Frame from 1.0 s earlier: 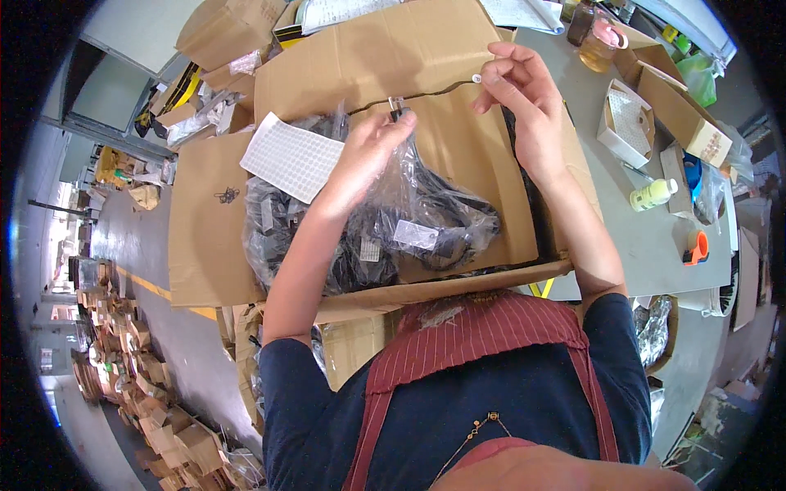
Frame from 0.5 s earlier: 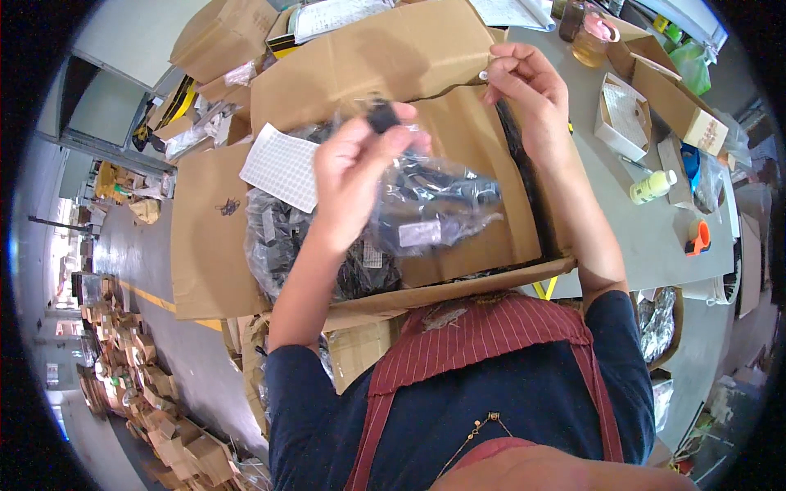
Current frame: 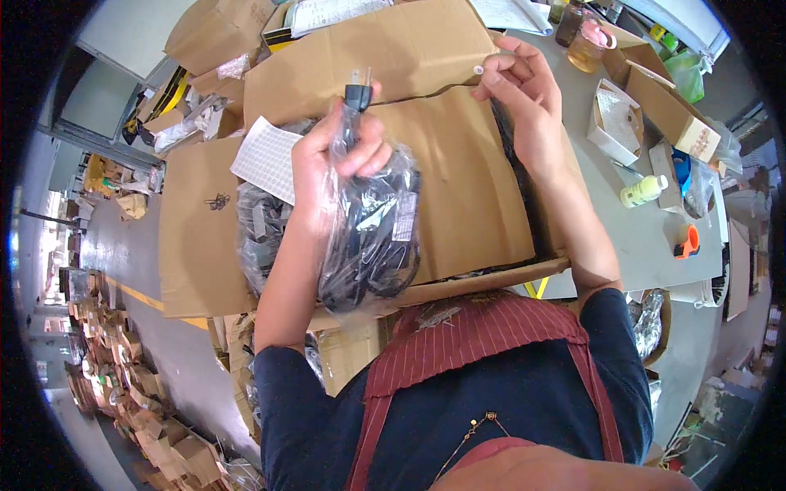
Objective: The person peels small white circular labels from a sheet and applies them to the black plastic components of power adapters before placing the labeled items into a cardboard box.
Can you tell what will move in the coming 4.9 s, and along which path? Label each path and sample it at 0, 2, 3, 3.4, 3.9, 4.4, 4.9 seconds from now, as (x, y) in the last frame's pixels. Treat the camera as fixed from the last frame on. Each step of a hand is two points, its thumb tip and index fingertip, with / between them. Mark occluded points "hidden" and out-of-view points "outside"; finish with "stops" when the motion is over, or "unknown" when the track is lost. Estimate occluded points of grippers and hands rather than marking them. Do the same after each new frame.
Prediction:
bagged black power adapter: (368, 223) (386, 267) (387, 271) (392, 264) (397, 260) (255, 337) (254, 453)
small round white label: (478, 70) (435, 135) (449, 150) (438, 151) (443, 153) hidden hidden
left hand: (325, 100)/(370, 87) (425, 164)/(419, 118) (439, 173)/(441, 135) (437, 168)/(441, 136) (436, 173)/(446, 140) (132, 385)/(163, 345) (177, 456)/(197, 441)
right hand: (495, 73)/(499, 45) (450, 143)/(441, 98) (457, 115)/(475, 111) (450, 151)/(475, 142) (465, 112)/(477, 112) (449, 126)/(459, 131) (447, 140)/(452, 142)

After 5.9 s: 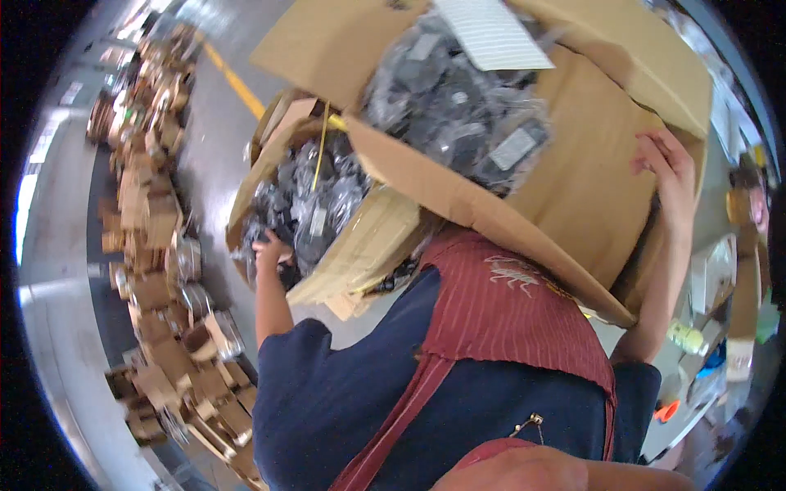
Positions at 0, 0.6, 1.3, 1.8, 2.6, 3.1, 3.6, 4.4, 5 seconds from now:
white sheet of round labels: (494, 31) (494, 31) (553, 58) (632, 126) (608, 169) (605, 168) (633, 101) (656, 108) (656, 108)
bagged black power adapter: (504, 145) (504, 145) (504, 145) (504, 145) (504, 145) (504, 145) (504, 145) (530, 169) (538, 155)
small round white label: hidden hidden hidden hidden hidden hidden hidden (639, 134) (655, 132)
left hand: (287, 259)/(267, 232) (408, 33)/(407, 18) (538, 13)/(544, 9) (618, 91)/(632, 77) (616, 119)/(614, 113) (609, 119)/(606, 112) (574, 68)/(575, 61) (584, 98)/(577, 99) (590, 101)/(574, 97)
right hand: (645, 139)/(638, 132) (626, 140)/(620, 141) (655, 132)/(650, 129) (647, 134)/(647, 119) (640, 134)/(644, 126) (637, 142)/(644, 138) (599, 148)/(604, 143) (645, 133)/(645, 127) (663, 133)/(661, 126)

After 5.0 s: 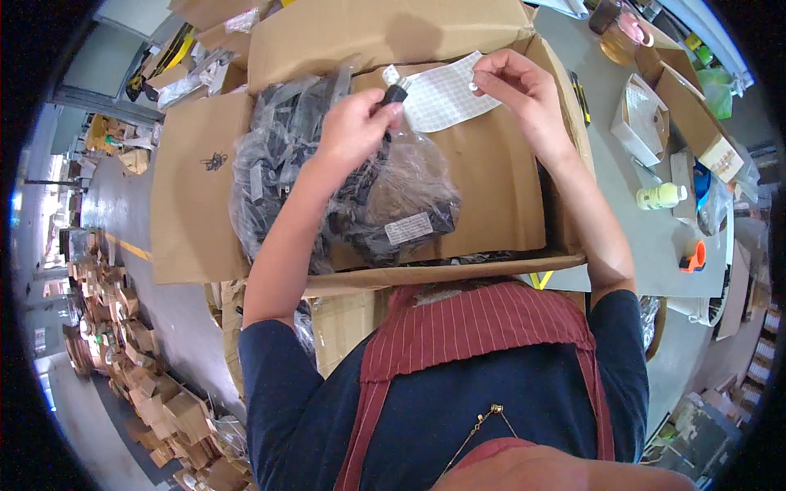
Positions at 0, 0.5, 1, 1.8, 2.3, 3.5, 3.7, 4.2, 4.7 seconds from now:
white sheet of round labels: (440, 95) (440, 95) (440, 95) (440, 95) (451, 96) (415, 113) (422, 106) (439, 97) (443, 91)
bagged black power adapter: (395, 199) (410, 216) (409, 217) (409, 218) (398, 203) (267, 350) (264, 335) hidden hidden
small round white label: (473, 86) (452, 103) hidden hidden (411, 92) hidden hidden hidden hidden
small round white label: hidden hidden hidden hidden hidden (480, 147) (483, 141) (484, 123) (492, 109)
left hand: (404, 112)/(392, 118) (436, 122)/(442, 132) (434, 122)/(444, 123) (437, 124)/(446, 122) (402, 99)/(418, 97) (197, 369)/(189, 358) (185, 346)/(182, 337) (334, 121)/(330, 111) (349, 121)/(332, 87)
right hand: (480, 80)/(475, 75) (461, 98)/(458, 92) (454, 113)/(454, 109) (452, 110)/(465, 107) (475, 86)/(493, 95) (452, 127)/(474, 133) (457, 121)/(476, 128) (461, 105)/(478, 114) (472, 88)/(486, 99)

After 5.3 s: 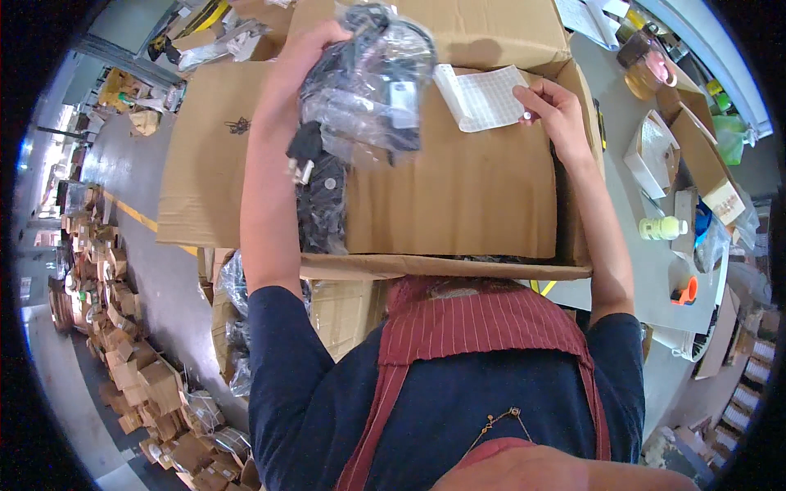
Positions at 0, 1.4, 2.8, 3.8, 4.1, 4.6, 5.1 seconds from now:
white sheet of round labels: (483, 97) (442, 89) stops
bagged black power adapter: (366, 88) (503, 174) (355, 119) (352, 121) (351, 121) (352, 121) (360, 114)
small round white label: (527, 115) hidden (517, 97) (509, 101) (509, 101) (512, 104) (515, 107)
left hand: (345, 37)/(353, 39) (514, 117)/(521, 118) (468, 120)/(481, 94) (467, 132)/(480, 96) (468, 130)/(480, 96) (473, 132)/(485, 105) (479, 134)/(494, 110)
right hand: (517, 91)/(523, 105) (528, 93)/(524, 84) (528, 99)/(536, 81) (521, 104)/(526, 91) (520, 104)/(526, 94) (521, 106)/(524, 104) (520, 94)/(536, 103)

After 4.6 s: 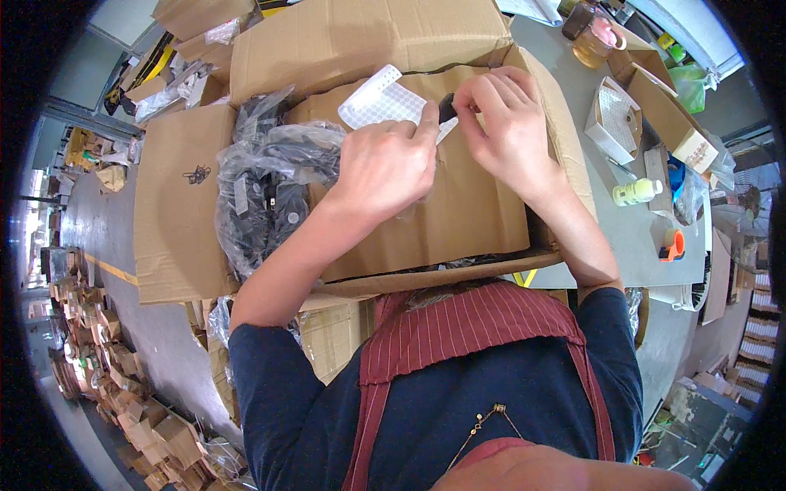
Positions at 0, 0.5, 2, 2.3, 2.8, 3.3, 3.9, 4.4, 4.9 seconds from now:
white sheet of round labels: (386, 103) (386, 103) (393, 125) (382, 132) (392, 122) (410, 125) (420, 191) (418, 194) (413, 200)
bagged black power adapter: (303, 151) (310, 143) (230, 388) (255, 419) hidden hidden hidden hidden hidden
left hand: (425, 140)/(432, 110) (431, 140)/(442, 114) (159, 402)/(144, 395) (216, 429)/(210, 432) (223, 228)/(225, 213) (369, 98)/(360, 87) (409, 129)/(405, 119) (412, 121)/(405, 118) (410, 131)/(404, 130)
right hand: (468, 105)/(470, 102) (465, 92)/(484, 98) (439, 170)/(425, 155) (438, 175)/(424, 165) (433, 152)/(424, 143) (460, 102)/(456, 90) (433, 124)/(430, 106) (436, 124)/(433, 116) (438, 126)/(443, 119)

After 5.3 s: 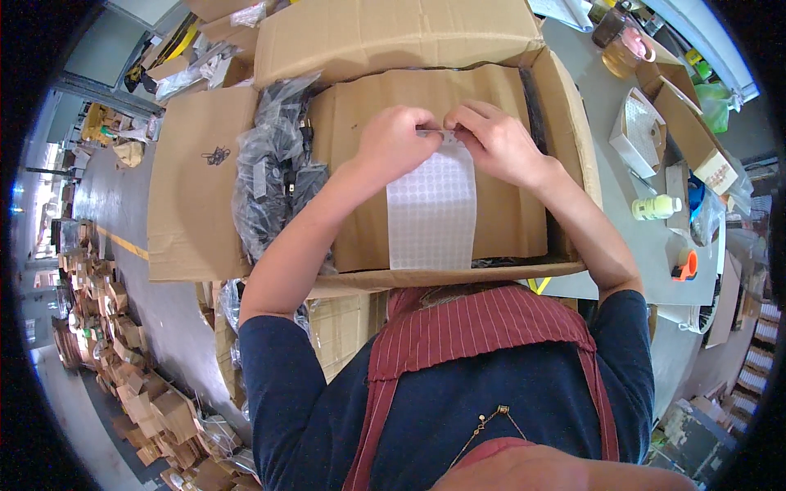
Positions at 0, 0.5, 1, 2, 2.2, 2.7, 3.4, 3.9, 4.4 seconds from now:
right hand: (468, 133)/(456, 124) (469, 136)/(457, 128) (466, 137)/(458, 129) (468, 143)/(456, 135) (467, 141)/(457, 134) (466, 141)/(458, 134) (470, 146)/(453, 136) (470, 145)/(458, 140) (475, 128)/(462, 107)

